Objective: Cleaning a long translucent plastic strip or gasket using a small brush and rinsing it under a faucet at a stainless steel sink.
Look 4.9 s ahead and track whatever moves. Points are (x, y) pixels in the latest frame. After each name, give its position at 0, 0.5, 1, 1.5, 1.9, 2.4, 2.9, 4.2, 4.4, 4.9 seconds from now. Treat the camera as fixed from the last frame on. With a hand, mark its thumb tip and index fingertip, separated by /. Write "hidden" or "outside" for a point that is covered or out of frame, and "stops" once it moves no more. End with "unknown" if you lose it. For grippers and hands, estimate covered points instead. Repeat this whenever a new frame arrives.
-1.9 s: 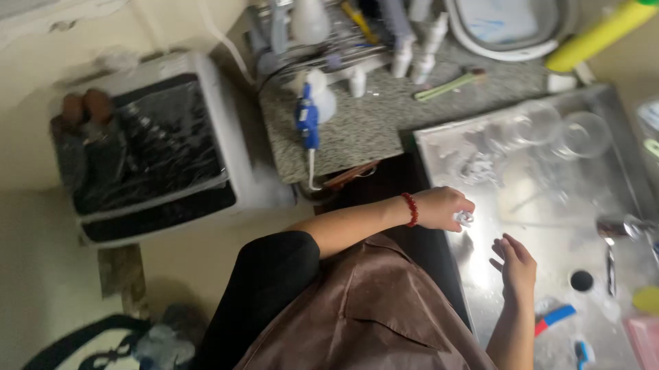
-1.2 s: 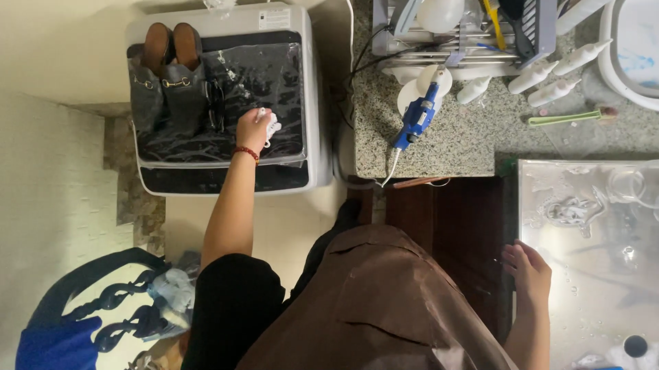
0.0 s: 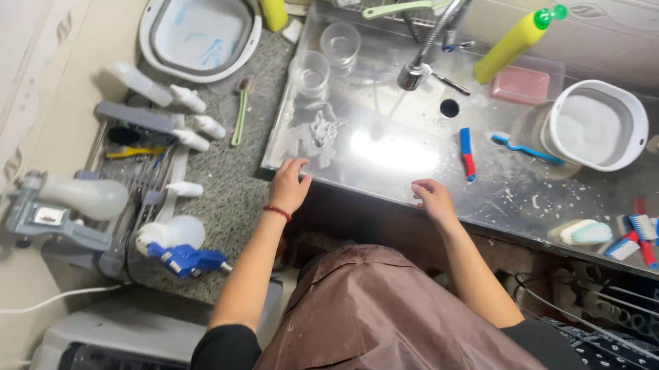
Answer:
white shoelace: (323, 128) (324, 142) (362, 136) (359, 141) (350, 162) (338, 160) (347, 145) (299, 135) (288, 134) (300, 138)
flexible metal faucet hose with spray head: (411, 76) (411, 76) (411, 76) (366, 96) (340, 85) (314, 77) (311, 80) (317, 99) (328, 107) (364, 134)
chrome faucet handle: (459, 45) (459, 45) (425, 44) (408, 51) stops
left hand: (309, 175)/(306, 162) (336, 140)/(335, 132) (353, 111)/(366, 112) (357, 117)/(364, 119) (343, 139)/(347, 146) (332, 143)/(332, 154) (340, 120)/(334, 132) (296, 104)/(301, 112) (286, 104)/(292, 114) (297, 111)/(304, 117)
right hand: (414, 187)/(413, 184) (428, 186)/(424, 185) (431, 44)/(437, 40) (375, 89)/(373, 64) (340, 81)/(343, 71) (319, 72)/(323, 64) (317, 70)/(321, 65) (320, 84)/(323, 83) (331, 93)/(331, 92) (362, 124)/(362, 121)

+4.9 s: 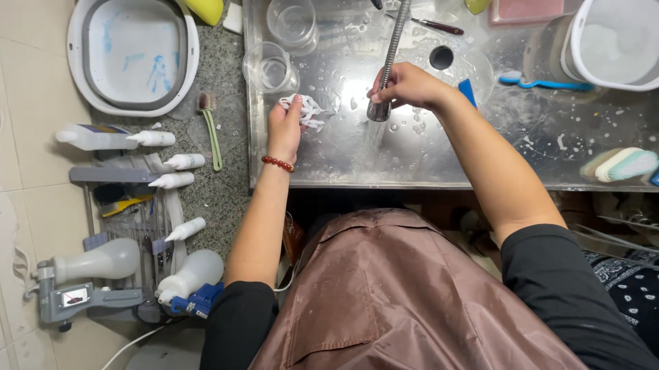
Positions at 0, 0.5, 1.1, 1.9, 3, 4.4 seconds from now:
white shoelace: (306, 110) (364, 134) (377, 112) (376, 107) (369, 105) (377, 123)
flexible metal faucet hose with spray head: (379, 108) (394, 97) (383, 82) (408, 81) stops
left hand: (297, 96)/(306, 101) (364, 119)/(366, 118) (379, 94)/(385, 94) (374, 99)/(370, 96) (361, 85)/(364, 86) (377, 102)/(380, 104)
right hand: (375, 97)/(374, 92) (393, 93)/(390, 82) (383, 74)/(381, 65) (386, 84)/(375, 88) (380, 99)/(385, 89) outside

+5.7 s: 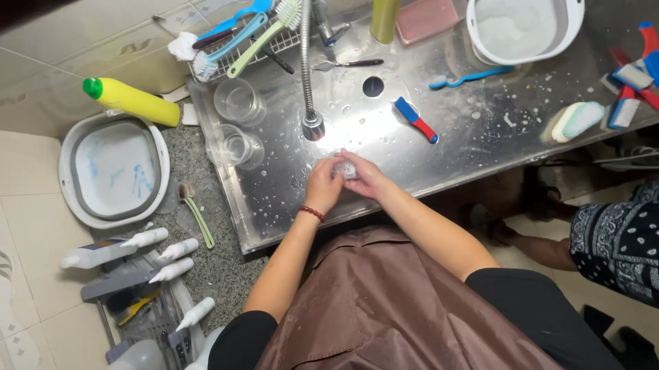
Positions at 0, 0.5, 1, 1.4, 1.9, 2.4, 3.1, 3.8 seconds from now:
white shoelace: (346, 170) (350, 163) (359, 162) (346, 148) (331, 114) (342, 106) (337, 111) (314, 76)
left hand: (339, 173)/(341, 160) (344, 169)/(337, 158) (318, 167)/(319, 168) (294, 123)/(294, 118) (283, 119)/(278, 82) (351, 80)/(332, 26) (325, 34)/(324, 31) outside
right hand: (351, 147)/(338, 154) (359, 136)/(342, 147) (398, 133)/(390, 143) (390, 121)/(402, 122) (367, 69)/(368, 62) (343, 40)/(339, 31) (381, 97)/(376, 98) (354, 98)/(343, 104)

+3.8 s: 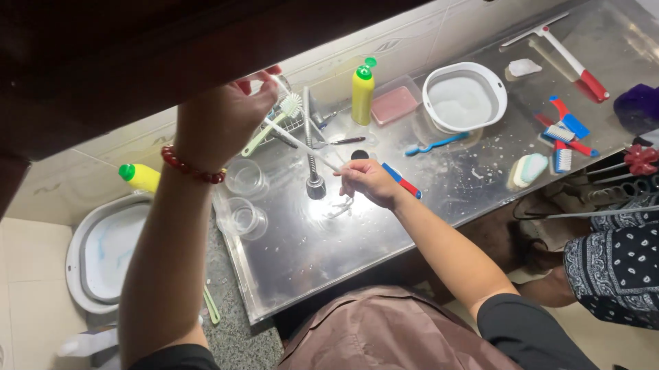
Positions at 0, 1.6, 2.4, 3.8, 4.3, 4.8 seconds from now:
white shoelace: (314, 154) (278, 242) (282, 235) (279, 255) (281, 255) (284, 248)
left hand: (275, 81)/(274, 73) (175, 263)/(174, 257) (150, 251)/(148, 246) (165, 266)/(160, 259) (153, 270)/(153, 266) (147, 285)/(149, 278)
right hand: (345, 172)/(337, 178) (386, 214)/(398, 218) (406, 210)/(403, 209) (409, 226)/(404, 222) (409, 225)/(407, 222) (414, 210)/(411, 208)

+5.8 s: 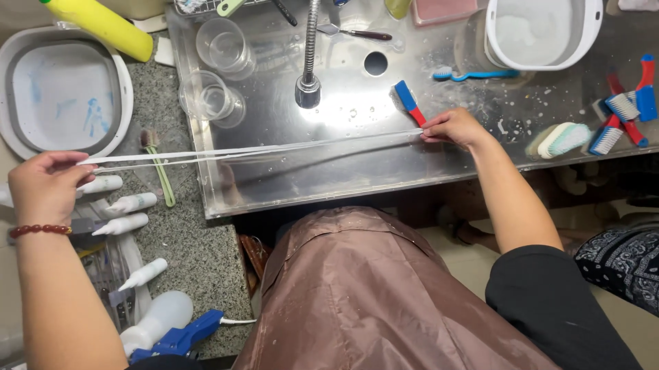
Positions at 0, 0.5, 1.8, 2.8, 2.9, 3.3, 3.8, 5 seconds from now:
white shoelace: (257, 151) (258, 147) (308, 160) (306, 123) (306, 121) (305, 124) (306, 123) (321, 129)
red and blue scrub brush: (411, 105) (411, 105) (411, 105) (411, 105) (411, 105) (411, 105) (411, 105) (418, 92)
left hand: (90, 164)/(86, 158) (80, 170)/(79, 161) (287, 130)/(287, 111) (306, 173)/(309, 166) (306, 176)/(304, 167) (290, 181)/(290, 172) (306, 176)/(310, 173) (293, 180)/(290, 179)
right hand: (428, 130)/(423, 127) (421, 124)/(419, 124) (352, 118)/(344, 113) (317, 172)/(319, 173) (318, 173)/(319, 173) (314, 187)/(308, 181) (324, 178)/(315, 166) (420, 102)/(420, 87)

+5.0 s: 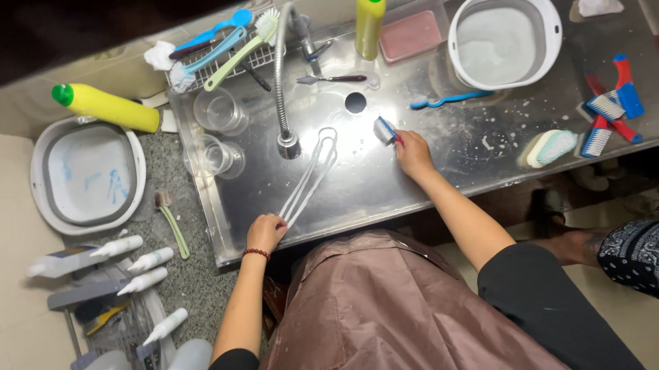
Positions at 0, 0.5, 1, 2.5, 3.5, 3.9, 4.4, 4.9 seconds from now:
white shoelace: (310, 177) (311, 178) (298, 180) (300, 183) (296, 186) (299, 181) (300, 185) (301, 188)
red and blue scrub brush: (392, 135) (481, 58) (480, 57) (260, 218) (288, 181) (272, 194) (304, 153) (311, 158)
left hand: (287, 228)/(284, 227) (285, 227)/(283, 226) (277, 233)/(275, 231) stops
right hand: (398, 142)/(396, 129) (486, 64)/(481, 54) (488, 69)/(491, 57) (292, 215)/(286, 204) (312, 179)/(311, 171) (297, 193)/(295, 183) (326, 153)/(327, 143) (331, 157)/(334, 148)

